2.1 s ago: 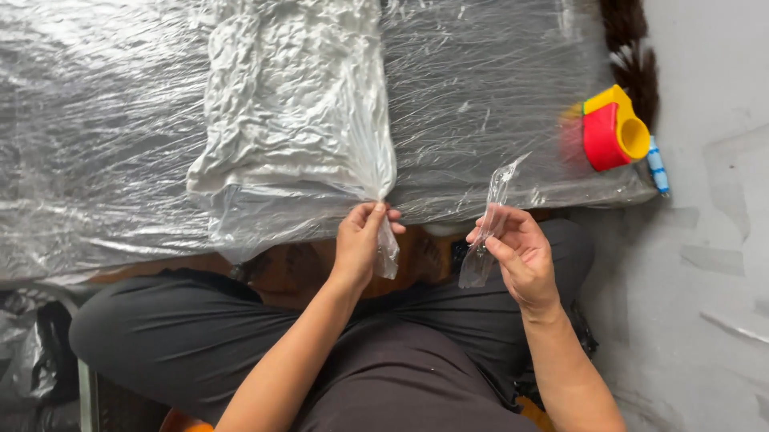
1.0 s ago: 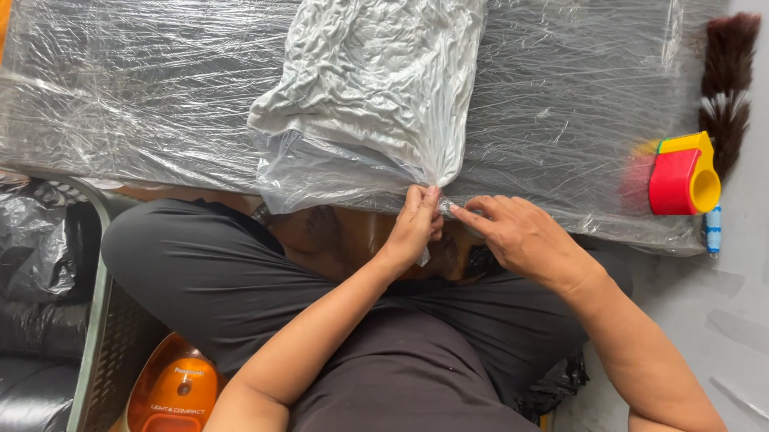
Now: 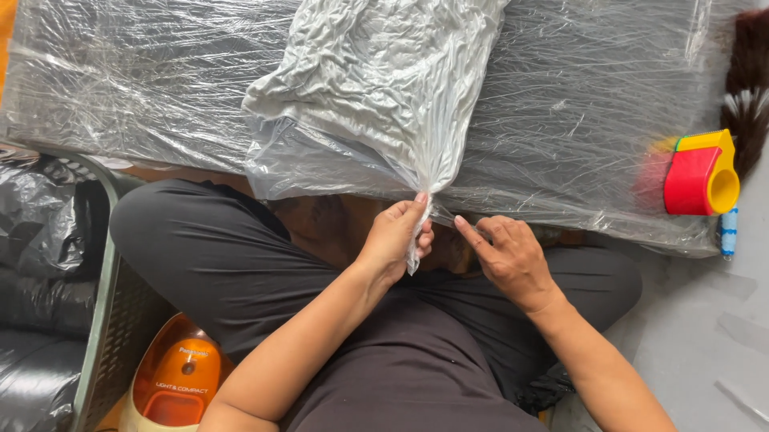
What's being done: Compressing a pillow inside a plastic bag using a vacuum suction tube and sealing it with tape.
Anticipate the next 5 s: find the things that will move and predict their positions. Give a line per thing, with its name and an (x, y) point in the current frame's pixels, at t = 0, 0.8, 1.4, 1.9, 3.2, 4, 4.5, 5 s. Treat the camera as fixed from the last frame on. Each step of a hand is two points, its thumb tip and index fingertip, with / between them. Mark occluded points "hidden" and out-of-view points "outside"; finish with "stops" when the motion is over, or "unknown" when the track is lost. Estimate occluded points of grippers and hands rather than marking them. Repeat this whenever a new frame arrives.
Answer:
strip of clear tape: (443, 215) (390, 212) (385, 219) (371, 218) (439, 240) (389, 221) (387, 220) (402, 213)
left hand: (422, 194)/(425, 210) (405, 211)/(410, 222) (401, 211)/(400, 216) (409, 213)/(410, 216) (404, 217)/(412, 211) (417, 221)/(420, 220) (418, 225)/(419, 207) (416, 234)/(417, 209)
right hand: (479, 234)/(457, 218) (400, 235)/(409, 234) (436, 244)/(455, 248) (404, 232)/(403, 209) (459, 252)/(440, 236) (414, 207)/(359, 189) (447, 212)/(459, 212) (414, 229)/(426, 231)

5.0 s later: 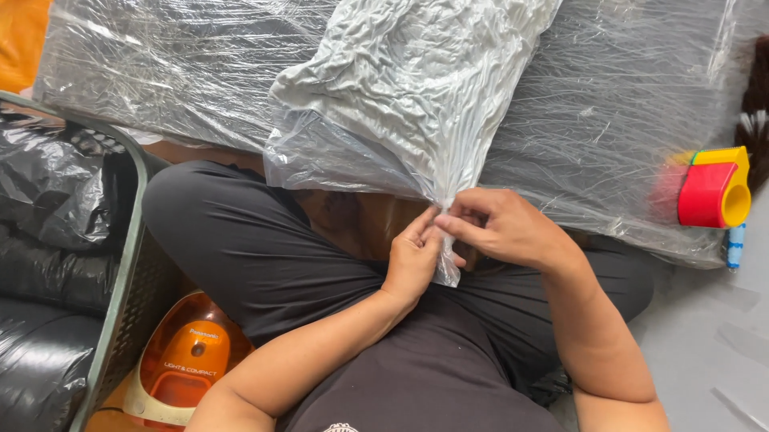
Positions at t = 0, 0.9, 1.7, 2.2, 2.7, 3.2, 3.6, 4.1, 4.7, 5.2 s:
strip of clear tape: (435, 212) (454, 227) (416, 213) (408, 205) (453, 220) (461, 223) (455, 223) (433, 216) (418, 216) (410, 214)
left hand: (438, 234)/(439, 209) (436, 222)/(432, 227) (441, 228)/(442, 222) (438, 236)/(442, 247) (438, 229)/(438, 219) (438, 228)/(436, 225) (436, 227)/(438, 225) (437, 222)/(437, 234) (435, 226)/(426, 224) (437, 224)/(430, 220)
right hand: (447, 229)/(457, 232) (456, 234)/(453, 230) (383, 217)/(365, 206) (390, 209)/(411, 195) (469, 226)/(472, 223) (492, 222)/(486, 200) (497, 210)/(471, 224) (416, 218)/(410, 214) (393, 202)/(382, 206) (408, 239)/(436, 214)

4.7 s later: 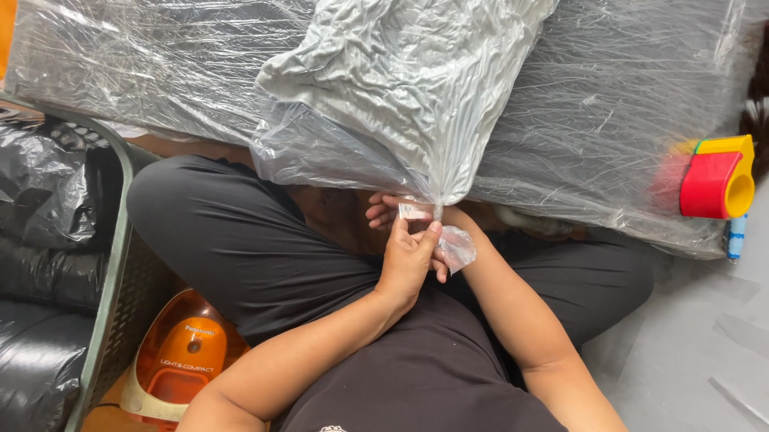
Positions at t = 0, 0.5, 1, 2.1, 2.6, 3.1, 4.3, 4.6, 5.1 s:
white pillow in clear plastic bag: (402, 84) (401, 81) (403, 60) (398, 86) stops
strip of clear tape: (416, 211) (408, 210) hidden (438, 211) (435, 211) (437, 212) stops
left hand: (434, 223)/(424, 221) (436, 221)/(428, 217) (434, 229)/(428, 219) (431, 220)/(430, 220) (436, 220)/(430, 229) (435, 222)/(429, 227) (437, 227)/(430, 216) (438, 226)/(438, 219) (443, 226)/(444, 227)
right hand: (391, 197)/(379, 201) (406, 238)/(435, 212) (410, 204)/(410, 195) (452, 217)/(450, 203) (425, 212)/(417, 207) (439, 222)/(431, 213) (453, 193)/(438, 209) (456, 190)/(435, 207) (435, 212)/(446, 205)

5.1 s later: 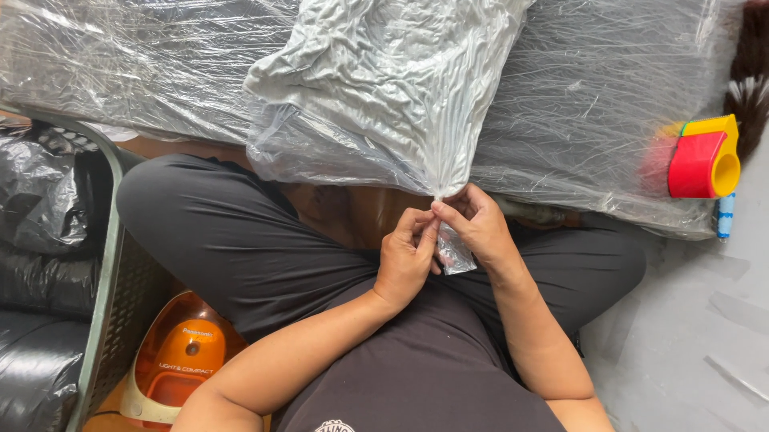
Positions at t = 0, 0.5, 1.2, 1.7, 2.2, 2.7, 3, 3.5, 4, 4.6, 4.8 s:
white pillow in clear plastic bag: (389, 82) (391, 78) (432, 60) (460, 40) outside (473, 13) (472, 15) (469, 11) (467, 4) outside outside
left hand: (438, 220)/(440, 221) (438, 220)/(439, 217) (431, 238)/(420, 210) (375, 198)/(365, 175) (383, 171)/(396, 134) (364, 155)/(401, 120) (376, 154)/(405, 128) (377, 151)/(402, 127) (376, 147)/(397, 125) (397, 65)/(389, 66) (395, 56)/(390, 63)
right hand: (430, 207)/(441, 200) (464, 211)/(467, 195) (478, 219)/(484, 203) (527, 215)/(530, 204) (522, 223)/(549, 201) (529, 224)/(546, 216) (516, 201)/(526, 190) (483, 189)/(474, 169) (502, 169)/(479, 148) (519, 120)/(509, 104) (507, 114)/(499, 103)

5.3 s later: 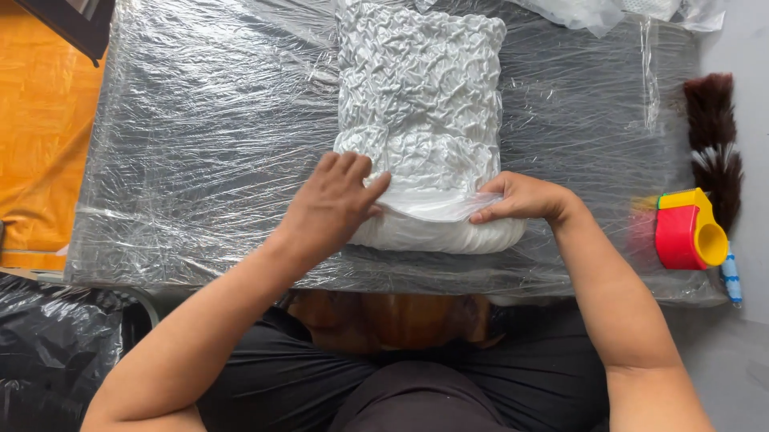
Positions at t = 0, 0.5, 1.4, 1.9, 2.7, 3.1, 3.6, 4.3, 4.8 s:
white pillow in clear plastic bag: (419, 134) (426, 136) (432, 125) (429, 115) (436, 139) (434, 154) (438, 189) (440, 196) (445, 176)
left hand: (373, 206)/(385, 175) (409, 255)/(438, 212) (415, 227)/(431, 184) (417, 200)/(412, 155) (424, 223)/(436, 153) (424, 242)/(433, 178) (417, 284)/(449, 235) (437, 286)/(437, 220) (450, 219)/(430, 175)
right hand: (476, 224)/(475, 216) (476, 225)/(470, 213) (452, 232)/(470, 186) (467, 215)/(460, 170) (492, 199)/(482, 180) (478, 269)/(486, 175) (483, 280)/(495, 258) (501, 294)/(490, 221) (507, 228)/(480, 191)

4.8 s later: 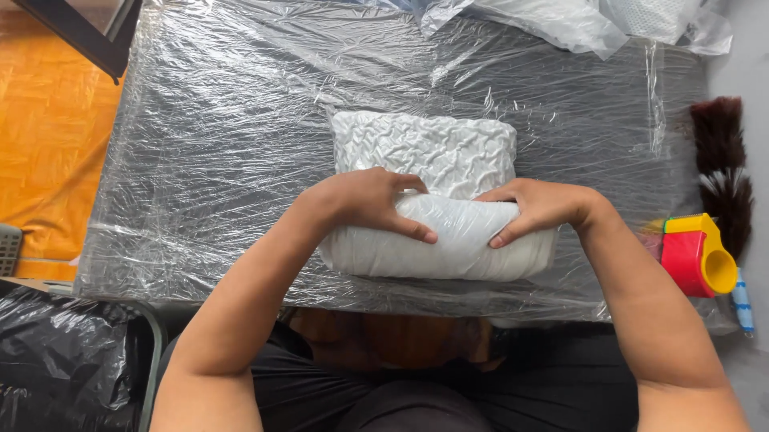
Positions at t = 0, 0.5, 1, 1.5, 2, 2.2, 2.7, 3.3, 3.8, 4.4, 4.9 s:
white pillow in clear plastic bag: (433, 199) (433, 184) (418, 165) (430, 133) (428, 116) (430, 113) (434, 134) (437, 185) (443, 211) (446, 233) (444, 254)
left hand: (432, 245)/(418, 198) (439, 245)/(431, 165) (446, 179)/(420, 148) (450, 105)/(434, 61) (446, 55)/(421, 76) (445, 53)/(422, 77) (446, 94)/(415, 78) (443, 257)/(431, 166) (439, 293)/(432, 190) (431, 299)/(455, 225) (423, 285)/(454, 261)
right hand: (496, 252)/(471, 214) (488, 225)/(473, 187) (452, 204)/(461, 130) (454, 129)/(461, 97) (448, 42)/(452, 62) (440, 42)/(445, 68) (457, 75)/(454, 85) (450, 251)/(486, 171) (451, 281)/(478, 192) (449, 299)/(483, 233) (472, 281)/(499, 226)

